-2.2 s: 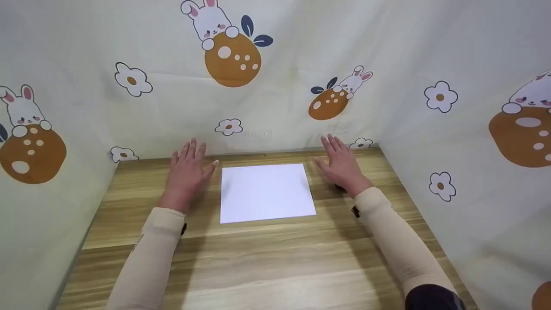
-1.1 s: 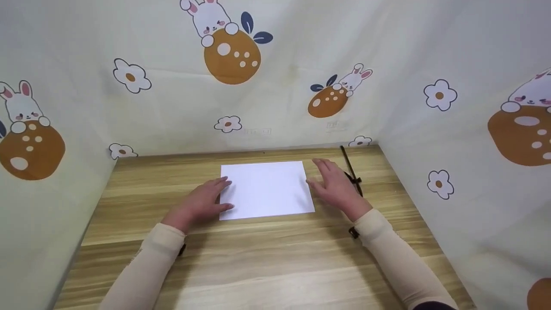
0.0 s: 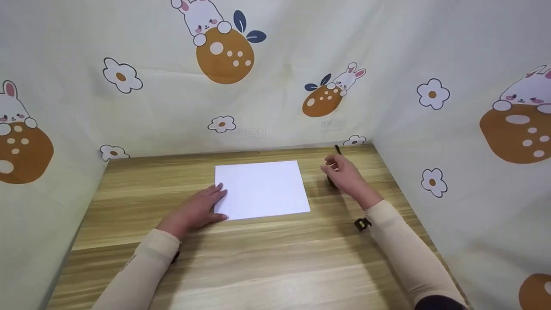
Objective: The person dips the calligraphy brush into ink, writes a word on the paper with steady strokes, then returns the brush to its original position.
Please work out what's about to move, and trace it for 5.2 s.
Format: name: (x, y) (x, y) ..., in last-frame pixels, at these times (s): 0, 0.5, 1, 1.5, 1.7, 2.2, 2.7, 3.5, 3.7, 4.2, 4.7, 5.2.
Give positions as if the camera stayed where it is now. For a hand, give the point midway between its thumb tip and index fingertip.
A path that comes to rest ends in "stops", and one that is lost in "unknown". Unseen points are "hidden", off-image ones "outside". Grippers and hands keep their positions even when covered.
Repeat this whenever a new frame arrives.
black calligraphy brush: (347, 171) (347, 171) (347, 171) (347, 171) (348, 171) (352, 170) (348, 164) (351, 155) (356, 148) (360, 147) stops
right hand: (320, 166) (345, 165) (349, 170) (349, 173) (348, 174) (351, 172) (345, 168) (345, 160) (347, 158) (348, 157) (345, 161) (349, 159)

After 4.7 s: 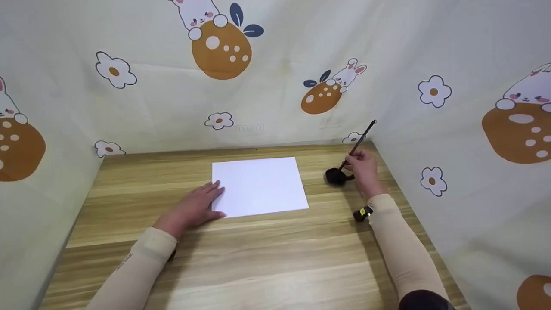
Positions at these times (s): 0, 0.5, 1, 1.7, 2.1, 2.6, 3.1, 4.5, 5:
black calligraphy brush: (356, 146) (360, 147) (359, 146) (356, 144) (362, 141) (353, 141) (318, 145) (238, 158) (235, 160)
right hand: (344, 159) (348, 156) (348, 153) (347, 152) (350, 150) (342, 148) (304, 154) (230, 164) (227, 166)

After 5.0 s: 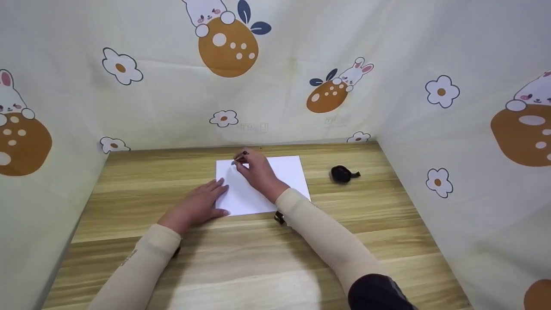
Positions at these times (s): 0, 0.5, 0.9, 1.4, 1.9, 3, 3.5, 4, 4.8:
black calligraphy brush: (239, 158) (236, 160) (235, 162) (235, 166) (235, 169) (235, 174) (234, 178) (233, 179) (235, 173)
right hand: (231, 164) (230, 166) (230, 169) (229, 173) (230, 176) (229, 183) (228, 188) (227, 191) (229, 185)

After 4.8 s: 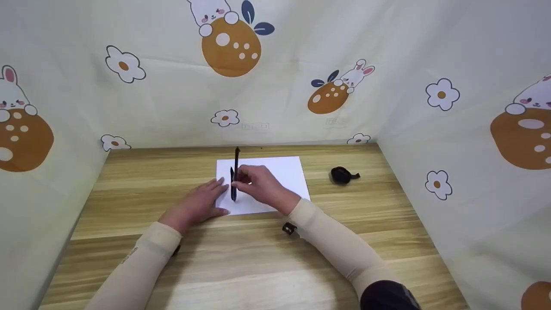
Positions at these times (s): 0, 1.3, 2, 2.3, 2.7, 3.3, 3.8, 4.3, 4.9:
black calligraphy brush: (236, 172) (243, 154) (242, 155) (243, 156) (245, 158) (245, 161) (245, 167) (246, 172) (244, 174)
right hand: (229, 185) (235, 161) (235, 164) (235, 165) (236, 168) (237, 173) (238, 178) (239, 184) (238, 187)

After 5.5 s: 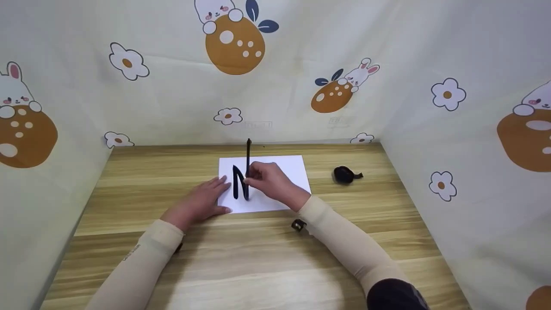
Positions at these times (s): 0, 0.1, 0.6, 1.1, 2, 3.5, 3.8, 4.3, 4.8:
black calligraphy brush: (248, 168) (249, 165) (248, 158) (246, 157) (247, 151) (247, 143) (249, 140) stops
right hand: (242, 182) (242, 181) (242, 173) (241, 171) (241, 164) (242, 154) (242, 151) stops

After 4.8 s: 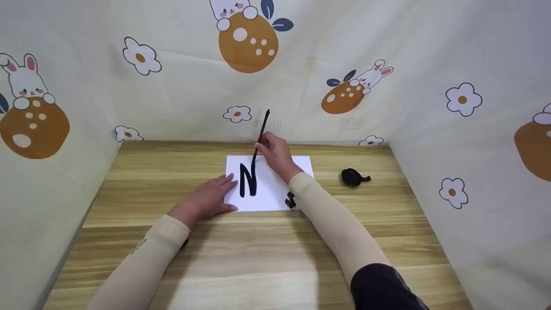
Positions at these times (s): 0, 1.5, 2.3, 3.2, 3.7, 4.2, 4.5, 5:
black calligraphy brush: (261, 137) (265, 145) (264, 147) (264, 147) (263, 147) (263, 150) (263, 152) (263, 156)
right hand: (253, 146) (258, 152) (257, 155) (257, 157) (256, 158) (256, 162) (256, 164) (257, 168)

